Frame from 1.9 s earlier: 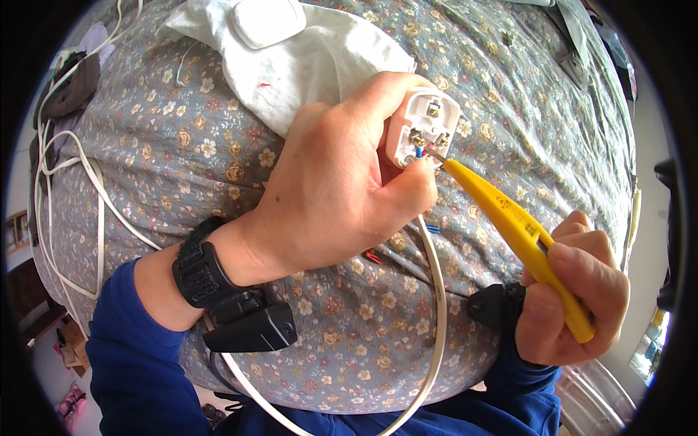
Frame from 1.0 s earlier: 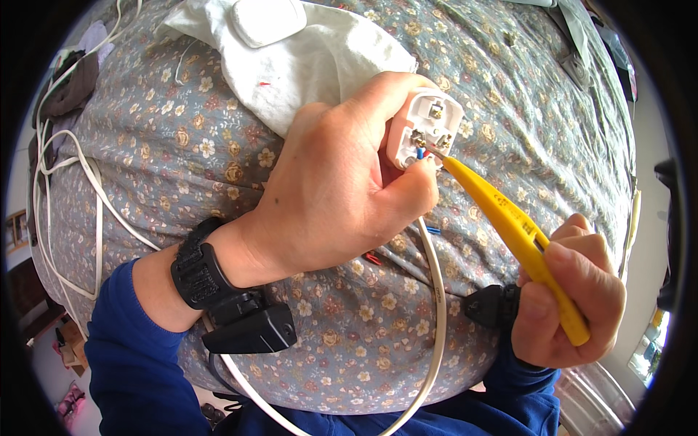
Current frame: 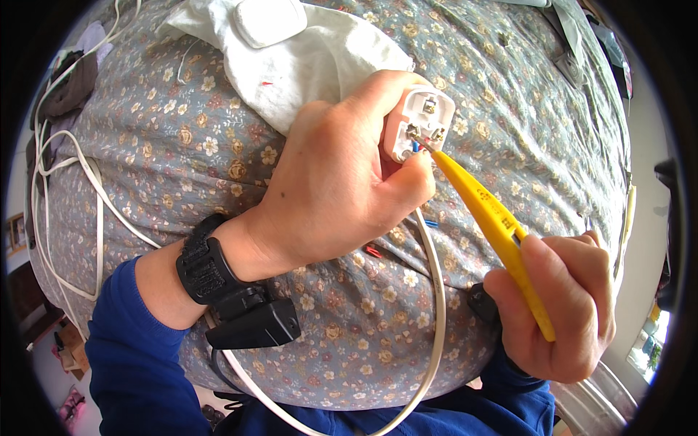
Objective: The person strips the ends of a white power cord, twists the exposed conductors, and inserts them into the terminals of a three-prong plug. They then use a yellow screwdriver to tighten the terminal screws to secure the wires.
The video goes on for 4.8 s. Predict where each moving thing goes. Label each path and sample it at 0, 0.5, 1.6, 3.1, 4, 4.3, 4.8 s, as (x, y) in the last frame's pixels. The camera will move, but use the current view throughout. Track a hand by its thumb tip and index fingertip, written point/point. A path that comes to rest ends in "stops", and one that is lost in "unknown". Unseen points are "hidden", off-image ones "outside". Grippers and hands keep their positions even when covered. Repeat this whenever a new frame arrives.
yellow tester screwdriver: (503, 231) (519, 214) (506, 211) (499, 201) (506, 207) (498, 202) (514, 214)
right hand: (475, 282)/(528, 233) (571, 269)/(552, 202) (490, 216)/(513, 184) (497, 228)/(509, 189) (494, 225)/(521, 194) (503, 213)/(520, 181) (506, 249)/(530, 230)

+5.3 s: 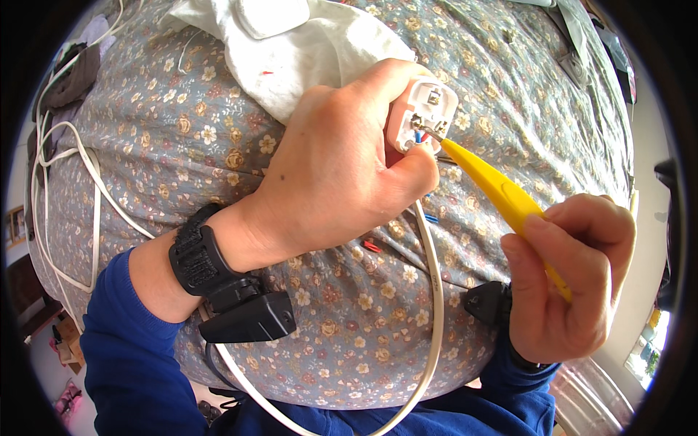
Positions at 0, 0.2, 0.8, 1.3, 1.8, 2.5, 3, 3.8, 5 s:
yellow tester screwdriver: (516, 207) (510, 215) (505, 208) (487, 219) (506, 207) (501, 225) (510, 229) (515, 201) (501, 217)
left hand: (406, 149)/(422, 97) (407, 148)/(422, 98) (407, 147)/(425, 93) (432, 140)/(435, 92) (423, 132)/(434, 94) (426, 136)/(425, 103) (432, 137)/(422, 112) stops
right hand: (503, 245)/(525, 227) (499, 240)/(523, 224) (541, 231)/(510, 177) (475, 246)/(482, 178) (513, 256)/(516, 216) (493, 247)/(514, 201) (485, 269)/(495, 218) (536, 213)/(519, 176) (486, 244)/(484, 176)

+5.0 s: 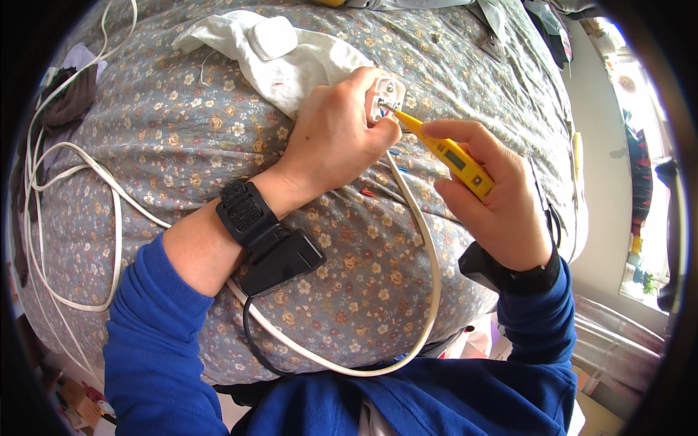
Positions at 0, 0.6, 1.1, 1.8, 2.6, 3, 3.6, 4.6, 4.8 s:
yellow tester screwdriver: (449, 155) (424, 127) (437, 124) (457, 114) (452, 137) (451, 138) (440, 129) (440, 119) (454, 121)
left hand: (391, 118)/(380, 102) (388, 118)/(381, 93) (390, 118)/(381, 94) (391, 116)/(381, 99) (393, 117)/(386, 88) (391, 118)/(385, 85) (391, 118)/(385, 83) (390, 118)/(386, 88) (392, 118)/(387, 92)
right hand: (445, 177)/(431, 131) (442, 160)/(442, 134) (446, 140)/(458, 124) (462, 136)/(458, 105) (453, 153)/(454, 125) (452, 153)/(452, 125) (449, 142)/(467, 135) (448, 134)/(462, 123) (470, 135)/(470, 117)

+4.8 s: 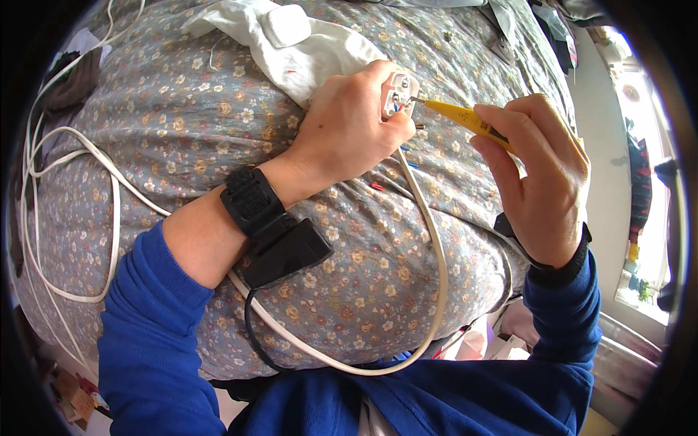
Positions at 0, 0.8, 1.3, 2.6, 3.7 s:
yellow tester screwdriver: (467, 119) (451, 123) (443, 120) (463, 134) (459, 126)
right hand: (482, 134)/(484, 116) (460, 139)/(464, 118) (463, 135)/(462, 121) (465, 149)/(467, 123) (466, 139)/(465, 112)

